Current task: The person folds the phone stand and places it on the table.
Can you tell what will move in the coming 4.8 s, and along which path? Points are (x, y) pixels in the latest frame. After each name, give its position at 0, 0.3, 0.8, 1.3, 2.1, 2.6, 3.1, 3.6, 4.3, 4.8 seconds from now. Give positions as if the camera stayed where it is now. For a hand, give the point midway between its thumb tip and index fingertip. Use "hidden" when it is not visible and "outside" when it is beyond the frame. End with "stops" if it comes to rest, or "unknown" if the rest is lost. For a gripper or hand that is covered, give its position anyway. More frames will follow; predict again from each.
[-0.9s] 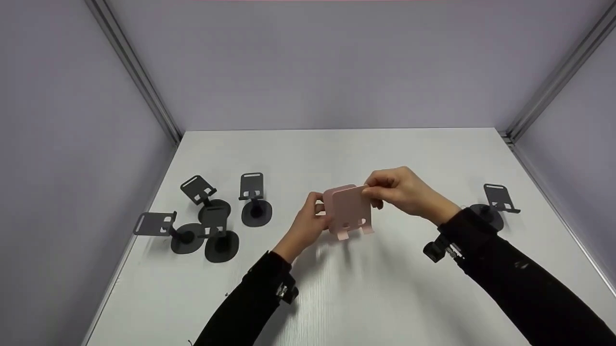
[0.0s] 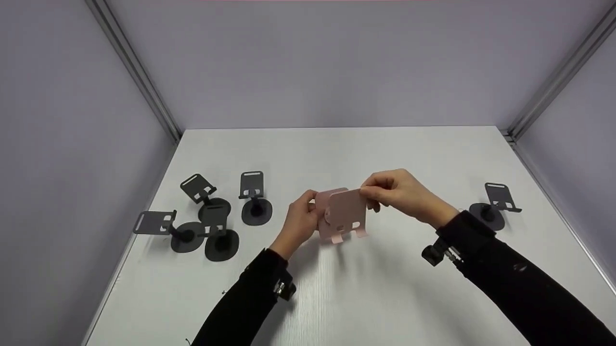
pink phone stand: (343, 213) (341, 214) (343, 216) (344, 218) (342, 222) (344, 224) (345, 226) (346, 226) (343, 225) (335, 219)
left hand: (323, 207) (321, 206) (322, 207) (322, 206) (321, 206) (322, 207) (324, 207) (324, 208) (322, 206) (311, 202)
right hand: (361, 197) (361, 195) (362, 197) (359, 199) (356, 204) (357, 204) (357, 207) (356, 208) (354, 209) (352, 224)

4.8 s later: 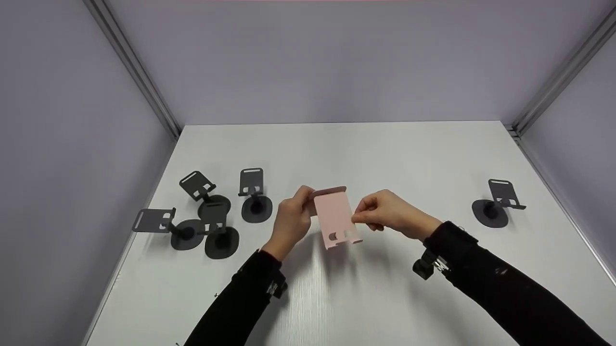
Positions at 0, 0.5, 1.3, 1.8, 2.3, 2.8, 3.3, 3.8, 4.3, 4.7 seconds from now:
left hand: (311, 199) (306, 199) (307, 199) (309, 199) (313, 200) (317, 202) (323, 206) stops
right hand: (353, 222) (353, 234) (354, 239) (354, 240) (353, 239) (352, 238) stops

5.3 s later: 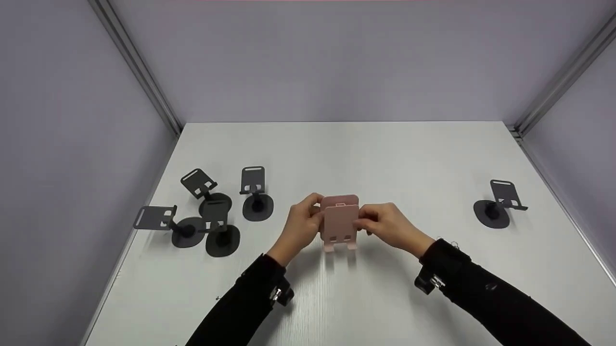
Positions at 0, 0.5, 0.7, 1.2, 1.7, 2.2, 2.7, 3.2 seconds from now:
pink phone stand: (340, 222) (343, 223) (345, 224) (368, 230) (388, 245) (392, 252) stops
left hand: (327, 212) (331, 210) (331, 210) (319, 210) (286, 214) (259, 208) (254, 207) (233, 205)
right hand: (352, 226) (355, 226) (358, 226) (381, 230) (403, 244) (405, 250) stops

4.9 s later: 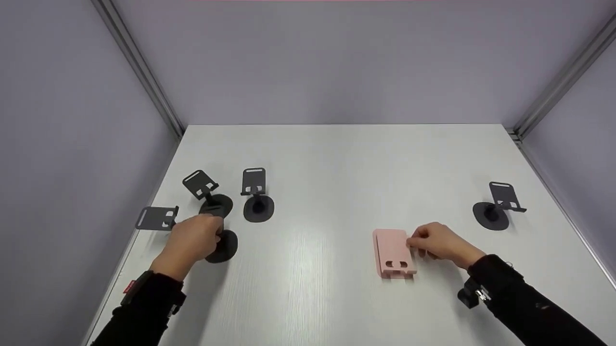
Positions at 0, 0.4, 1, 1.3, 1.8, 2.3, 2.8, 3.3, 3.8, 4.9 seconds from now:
black phone stand with round base: (220, 235) (221, 238) (245, 240) (264, 238) (297, 224) (328, 212) (344, 208) (352, 208) (355, 203) (346, 207)
left hand: (214, 239) (215, 237) (240, 242) (260, 239) (296, 228) (327, 217) (343, 217) (352, 218) (348, 211) (330, 209)
right hand: (407, 246) (408, 243) (405, 233) (400, 228) (381, 216) (360, 200) (349, 195) (355, 197) (360, 193) (355, 198)

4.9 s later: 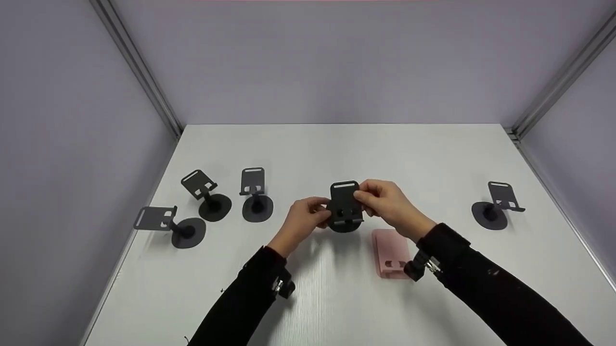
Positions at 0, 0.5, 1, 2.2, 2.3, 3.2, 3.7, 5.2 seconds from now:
black phone stand with round base: (346, 207) (342, 210) (339, 216) (340, 216) (340, 216) (343, 221) (345, 223) (330, 211)
left hand: (329, 208) (326, 211) (323, 210) (320, 210) (320, 210) (324, 209) (326, 211) (311, 202)
right hand: (354, 198) (354, 204) (350, 203) (350, 202) (350, 203) (347, 207) (350, 208) (347, 225)

